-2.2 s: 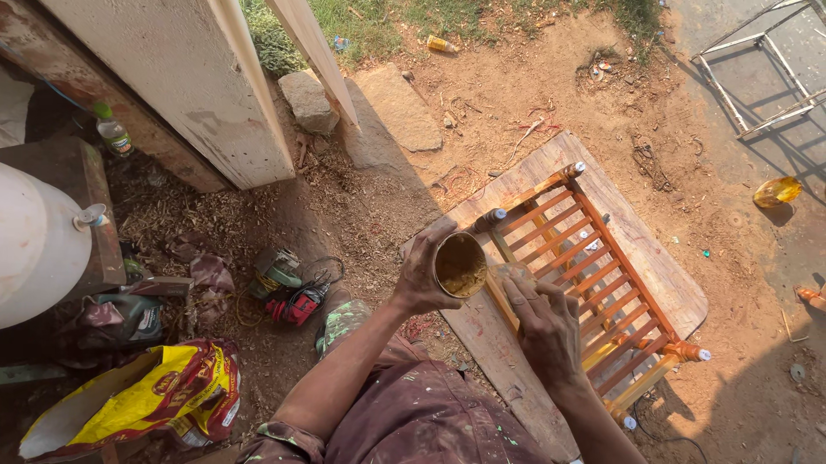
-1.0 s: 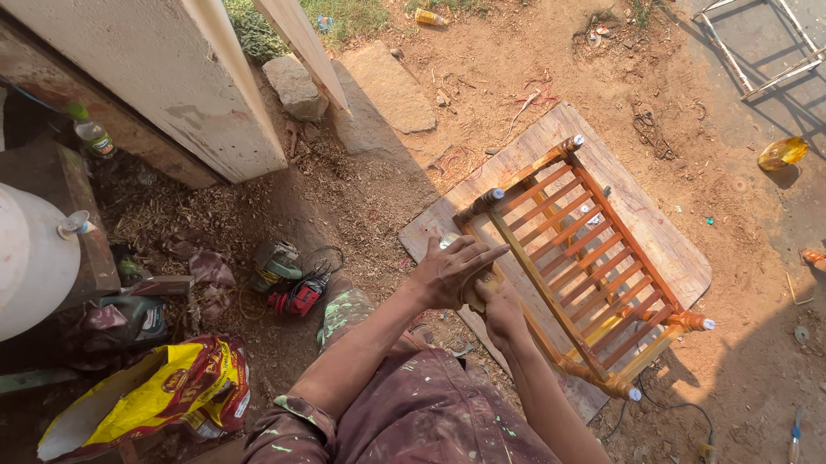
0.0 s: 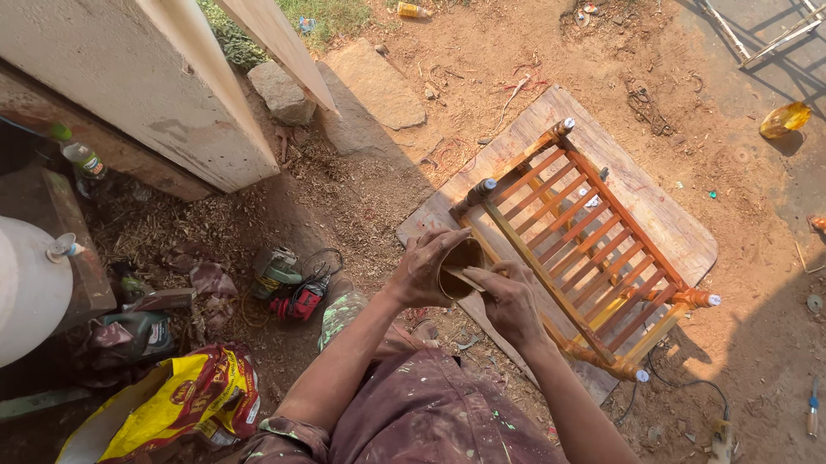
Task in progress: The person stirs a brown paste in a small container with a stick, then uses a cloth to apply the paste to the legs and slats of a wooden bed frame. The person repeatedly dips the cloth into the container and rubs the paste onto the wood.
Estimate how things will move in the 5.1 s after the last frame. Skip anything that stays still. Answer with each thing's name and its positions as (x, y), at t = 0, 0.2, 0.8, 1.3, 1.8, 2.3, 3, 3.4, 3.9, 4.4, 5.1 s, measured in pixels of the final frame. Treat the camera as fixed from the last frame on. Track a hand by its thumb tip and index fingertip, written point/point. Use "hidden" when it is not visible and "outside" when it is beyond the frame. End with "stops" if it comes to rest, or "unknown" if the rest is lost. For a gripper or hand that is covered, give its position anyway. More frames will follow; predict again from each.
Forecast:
small metal can of brown paste: (460, 268) (463, 271) (473, 274) (483, 281) (499, 284) (526, 275) (497, 302) (493, 332) (511, 342) stops
flat paste-covered scraper: (466, 277) (467, 288) (481, 269) (486, 298) (506, 282) (533, 299) (508, 342) (463, 378) (505, 415) (509, 287) (485, 203)
left hand: (461, 302)/(466, 230) (455, 308)/(473, 238) (468, 305)/(476, 235) (473, 315)/(490, 248) (489, 316)/(505, 245) (495, 304)/(546, 238) (475, 323)/(509, 277) (477, 346)/(506, 320) (491, 337)/(518, 326) (429, 206)/(423, 188) (499, 155)/(500, 143)
right hand: (475, 289)/(465, 272) (470, 292)/(457, 279) (490, 278)/(477, 259) (499, 307)/(489, 292) (515, 298)/(508, 282) (538, 308)/(524, 313) (512, 349)/(511, 342) (465, 385)/(468, 381) (489, 397)/(494, 394) (509, 292)/(514, 284) (481, 204)/(486, 212)

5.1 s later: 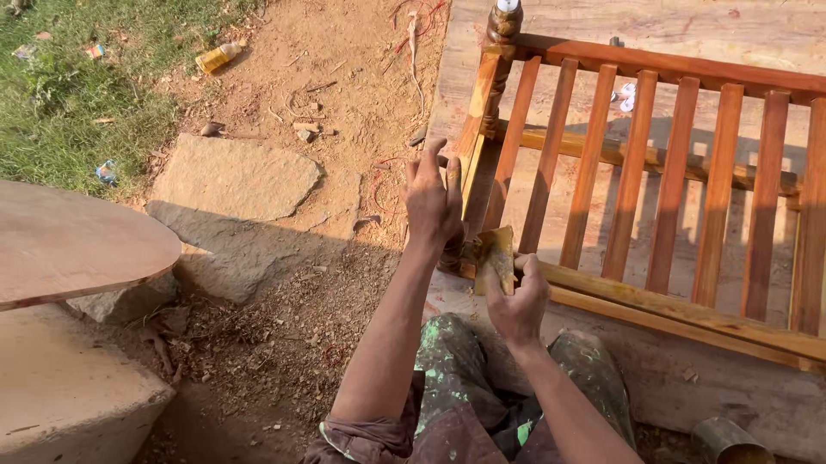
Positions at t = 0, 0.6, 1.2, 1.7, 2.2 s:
flat paste-covered scraper: (494, 259) (496, 255) (456, 255) (503, 243) (489, 261)
left hand: (456, 163)/(443, 143) (458, 157)/(446, 136) (432, 154)/(417, 138) (427, 154)/(411, 138) (428, 151)/(410, 134)
right hand: (488, 266)/(509, 271) (484, 258)/(504, 262) (452, 255)/(462, 258) (495, 251)/(502, 244) (481, 271)/(492, 265)

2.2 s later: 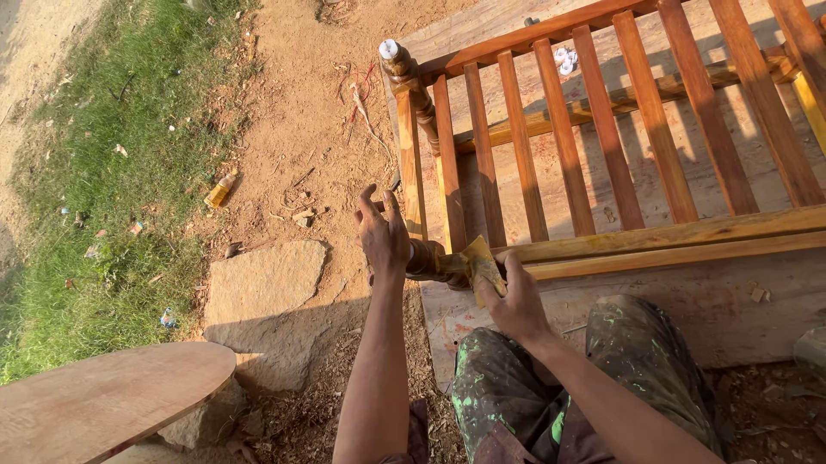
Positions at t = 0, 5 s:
flat paste-covered scraper: (483, 267) outside
right hand: (478, 280)/(488, 269) outside

